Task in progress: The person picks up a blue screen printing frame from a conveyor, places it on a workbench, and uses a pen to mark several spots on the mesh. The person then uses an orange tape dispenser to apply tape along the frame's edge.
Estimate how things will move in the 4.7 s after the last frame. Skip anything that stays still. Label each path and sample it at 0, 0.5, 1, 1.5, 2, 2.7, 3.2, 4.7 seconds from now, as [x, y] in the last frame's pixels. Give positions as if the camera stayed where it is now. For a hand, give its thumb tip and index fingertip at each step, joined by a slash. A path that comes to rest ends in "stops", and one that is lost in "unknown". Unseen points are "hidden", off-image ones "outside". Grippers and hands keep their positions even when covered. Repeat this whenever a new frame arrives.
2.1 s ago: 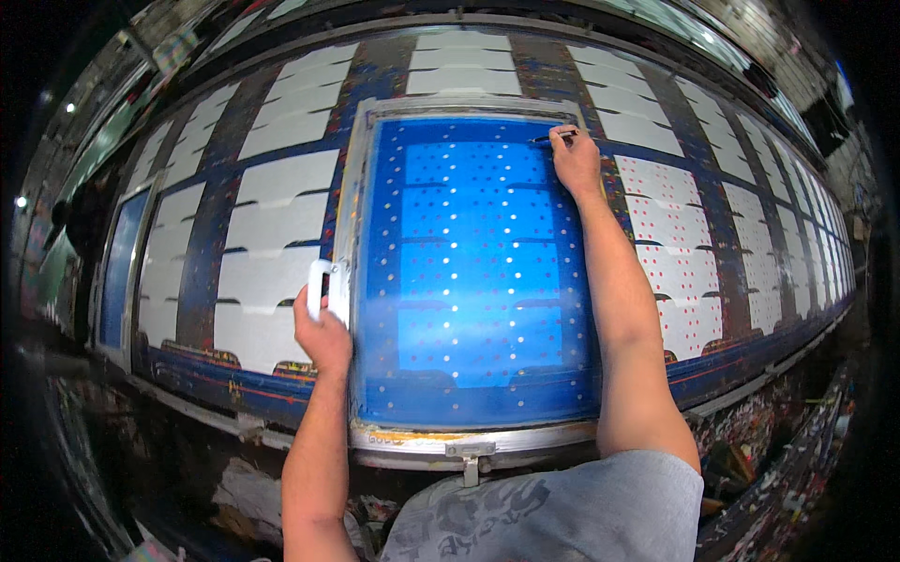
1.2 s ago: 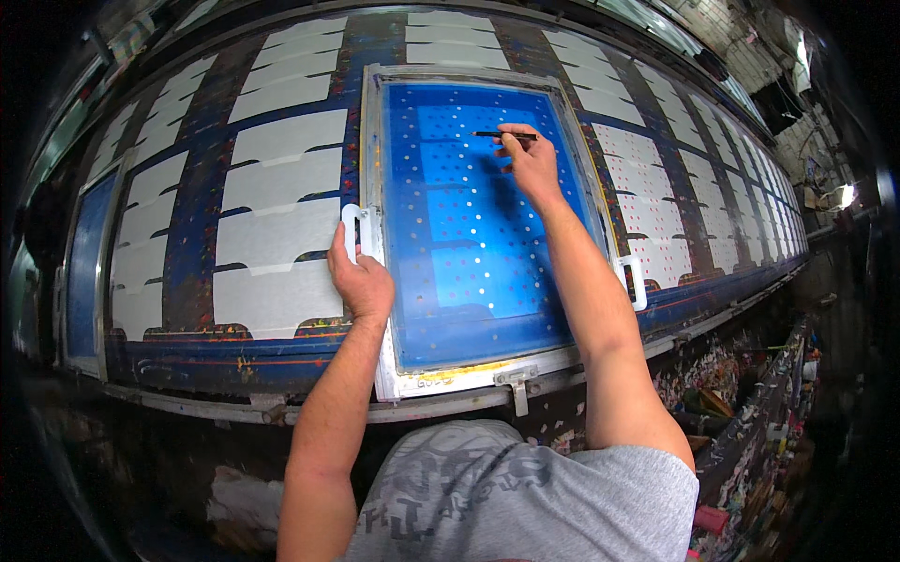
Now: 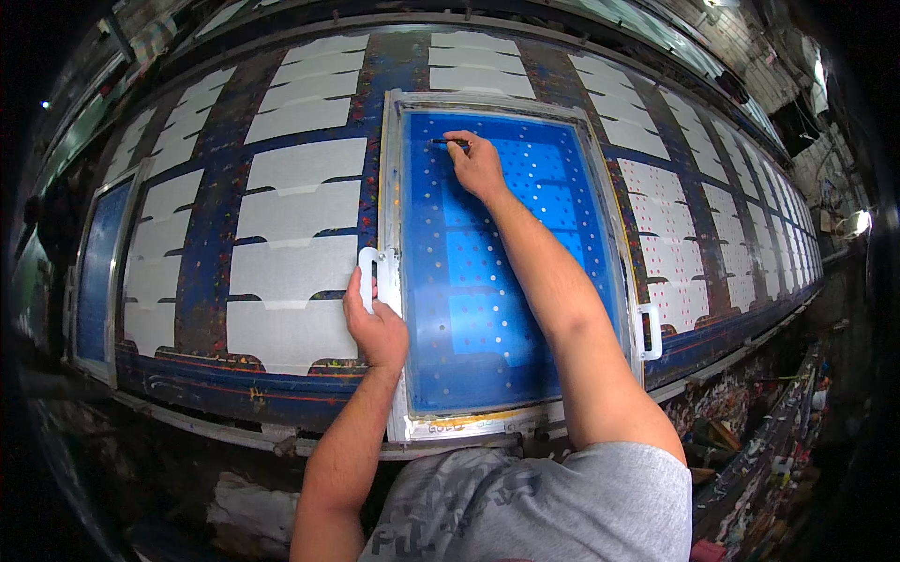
black pen: [449, 142] [446, 132] [448, 148] [451, 180] [453, 219] [462, 294] [468, 371] [578, 143]
left hand: [375, 304]/[356, 269] [376, 308]/[357, 273] [376, 304]/[357, 270] [377, 301]/[359, 266] [377, 297]/[359, 262] [374, 296]/[358, 259] [373, 294]/[356, 258] [352, 294]/[330, 275]
right hand: [450, 145]/[447, 139] [444, 134]/[441, 128] [446, 151]/[444, 147] [451, 182]/[448, 178] [456, 223]/[452, 216] [463, 301]/[457, 292] [473, 379]/[467, 370] [578, 140]/[575, 137]

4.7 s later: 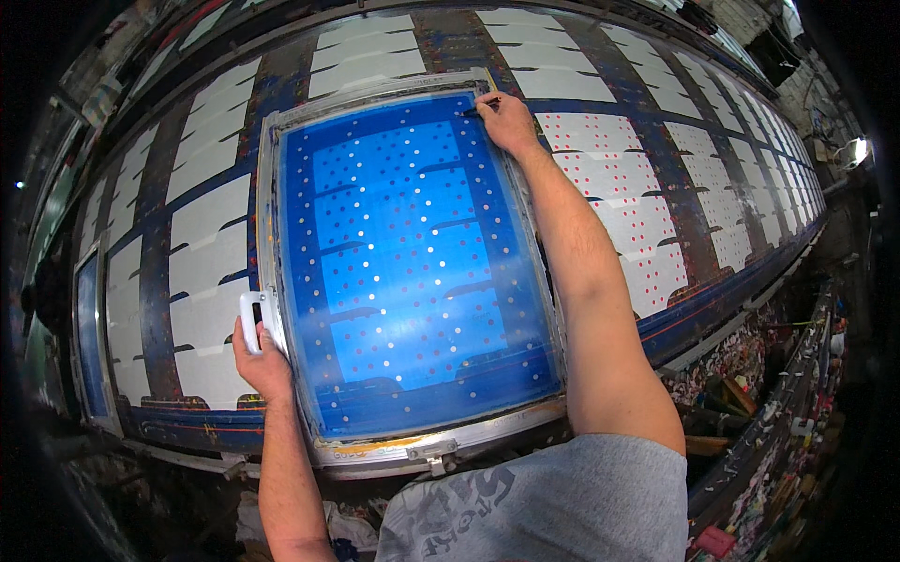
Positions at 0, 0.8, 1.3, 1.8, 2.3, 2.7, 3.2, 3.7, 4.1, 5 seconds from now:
black pen: [481, 108] [477, 109] [477, 102] [481, 113] [487, 134] [495, 154] [505, 184] [512, 211] [517, 230] [530, 273]
left hand: [261, 331]/[239, 316] [261, 330]/[240, 317] [261, 329]/[240, 317] [261, 329]/[240, 316] [260, 326]/[239, 314] [260, 322]/[239, 310] [260, 316]/[240, 306] stops
right hand: [479, 105]/[478, 102] [474, 105]/[474, 104] [469, 107]/[469, 104] [477, 110]/[476, 110] [485, 131]/[483, 130] [493, 151]/[493, 146] [502, 185]/[500, 180] [509, 213]/[508, 209] [515, 235]/[513, 227] [526, 277]/[524, 265]

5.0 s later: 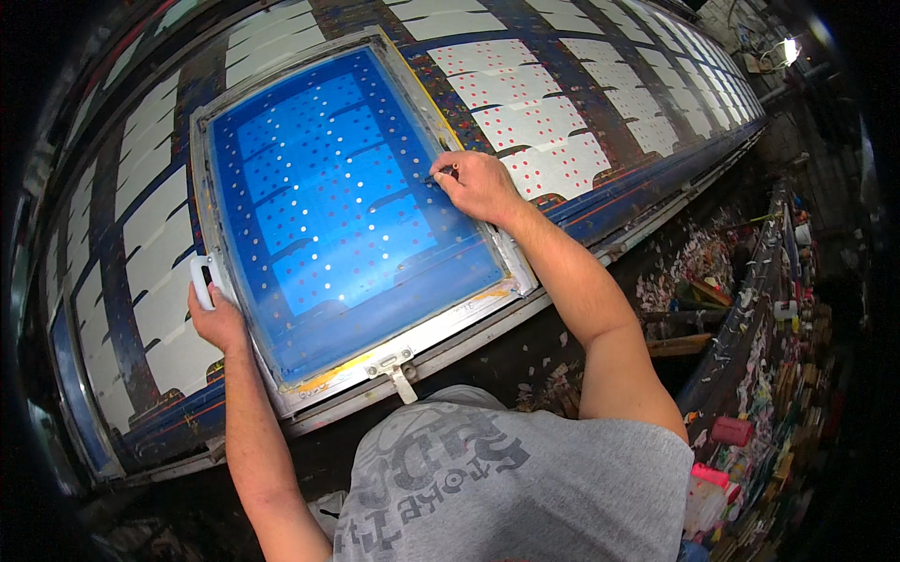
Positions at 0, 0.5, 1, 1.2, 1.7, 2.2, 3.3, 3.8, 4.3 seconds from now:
black pen: [442, 173] [444, 180] [447, 175] [447, 172] [438, 174] [393, 211] [446, 178] [448, 182] [466, 223]
right hand: [438, 176]/[436, 169] [444, 180]/[443, 176] [447, 173]/[447, 170] [446, 172]/[446, 170] [433, 171]/[436, 173] [380, 189]/[386, 206] [448, 183]/[443, 176] [447, 187]/[442, 181] [466, 226]/[462, 220]

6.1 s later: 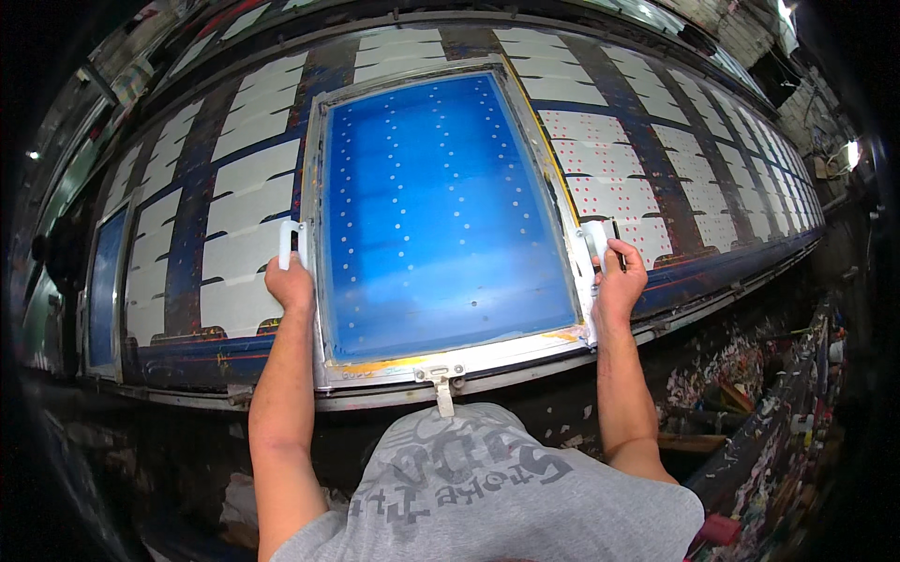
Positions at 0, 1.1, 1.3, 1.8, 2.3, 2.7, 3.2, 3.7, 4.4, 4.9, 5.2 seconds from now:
blue screen printing frame with white handles: [430, 200] [271, 169] [235, 187] [193, 212] [165, 252] [168, 220] [217, 206] [206, 197] [239, 194] [227, 202] [232, 205]
black pen: [619, 246] [514, 230] [472, 253] [419, 298] [414, 337] [430, 382] [482, 457] [498, 483] [492, 492] stops
left hand: [293, 252]/[292, 255] [126, 219]/[125, 212] [107, 253]/[107, 246] [100, 330]/[96, 321] [108, 374]/[108, 375] [86, 355]/[94, 350] [80, 323]/[88, 332] [76, 313]/[86, 317] [84, 299]/[94, 305] stops
right hand: [609, 250]/[608, 242] [502, 236]/[505, 228] [460, 261]/[461, 252] [415, 310]/[411, 304] [414, 352]/[420, 350] [429, 402]/[431, 397] [472, 472]/[476, 462] [480, 492]/[487, 485] [477, 497]/[483, 489] [481, 506]/[485, 499] [483, 508]/[490, 499]

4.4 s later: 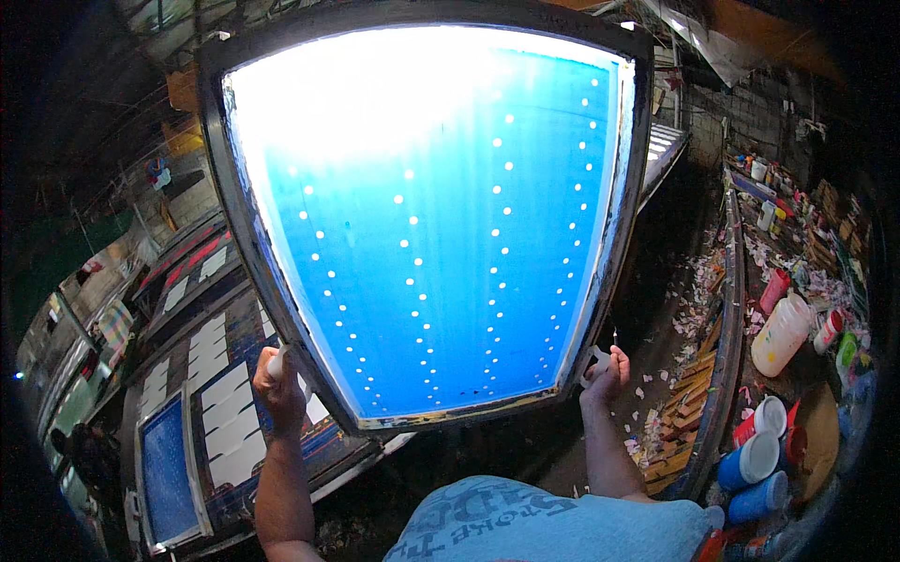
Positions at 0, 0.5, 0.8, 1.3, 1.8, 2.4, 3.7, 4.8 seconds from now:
blue screen printing frame with white handles: [446, 236] [455, 228] [457, 228] [463, 224] [460, 226] [449, 244] [371, 311] [385, 324]
black pen: [615, 343] [617, 345] [618, 347] [620, 347] [619, 341] [601, 325] [587, 326] [625, 379]
left hand: [288, 352]/[289, 370] [293, 348]/[294, 364] [296, 345]/[297, 360] [298, 342]/[301, 357] [294, 324]/[285, 296] [233, 271]/[246, 269] [302, 298]/[255, 299] [368, 351]/[336, 353]
right hand: [613, 355]/[611, 349] [619, 354]/[616, 348] [622, 356]/[619, 350] [621, 360]/[620, 352] [621, 352]/[620, 346] [606, 336]/[603, 330] [590, 338]/[585, 333] [628, 391]/[623, 386]

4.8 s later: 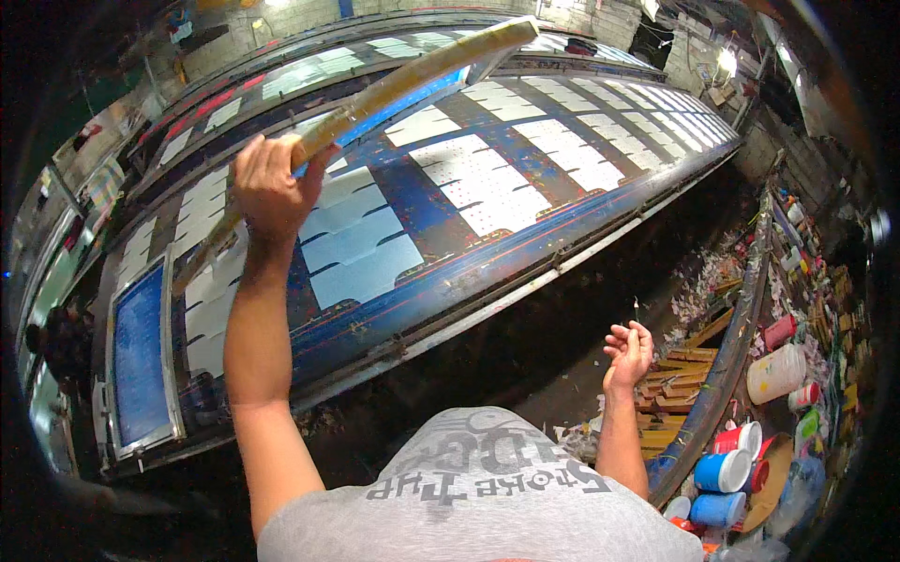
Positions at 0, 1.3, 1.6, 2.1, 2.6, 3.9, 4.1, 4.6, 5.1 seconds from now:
blue screen printing frame with white handles: [373, 119] [433, 219] [438, 218] [423, 225] [413, 229] [510, 201] [509, 203] [506, 203] [498, 207]
black pen: [636, 313] [589, 251] [583, 262] [584, 263] [591, 259] [645, 227] [646, 224] [646, 228] [677, 257]
left hand: [341, 148]/[301, 145] [456, 298]/[463, 286] [461, 302]/[466, 283] [279, 288]/[251, 280] [251, 284]/[257, 309] [374, 260]/[382, 272] [375, 267]/[382, 278] [387, 271]/[384, 281] [371, 264]/[359, 252]
right hand: [636, 328]/[632, 321] [577, 259]/[578, 258] [572, 269]/[574, 267] [575, 275]/[577, 270] [583, 271]/[586, 268] [638, 232]/[634, 230] [639, 229]/[635, 228] [639, 230]/[636, 230] [663, 259]/[663, 254]

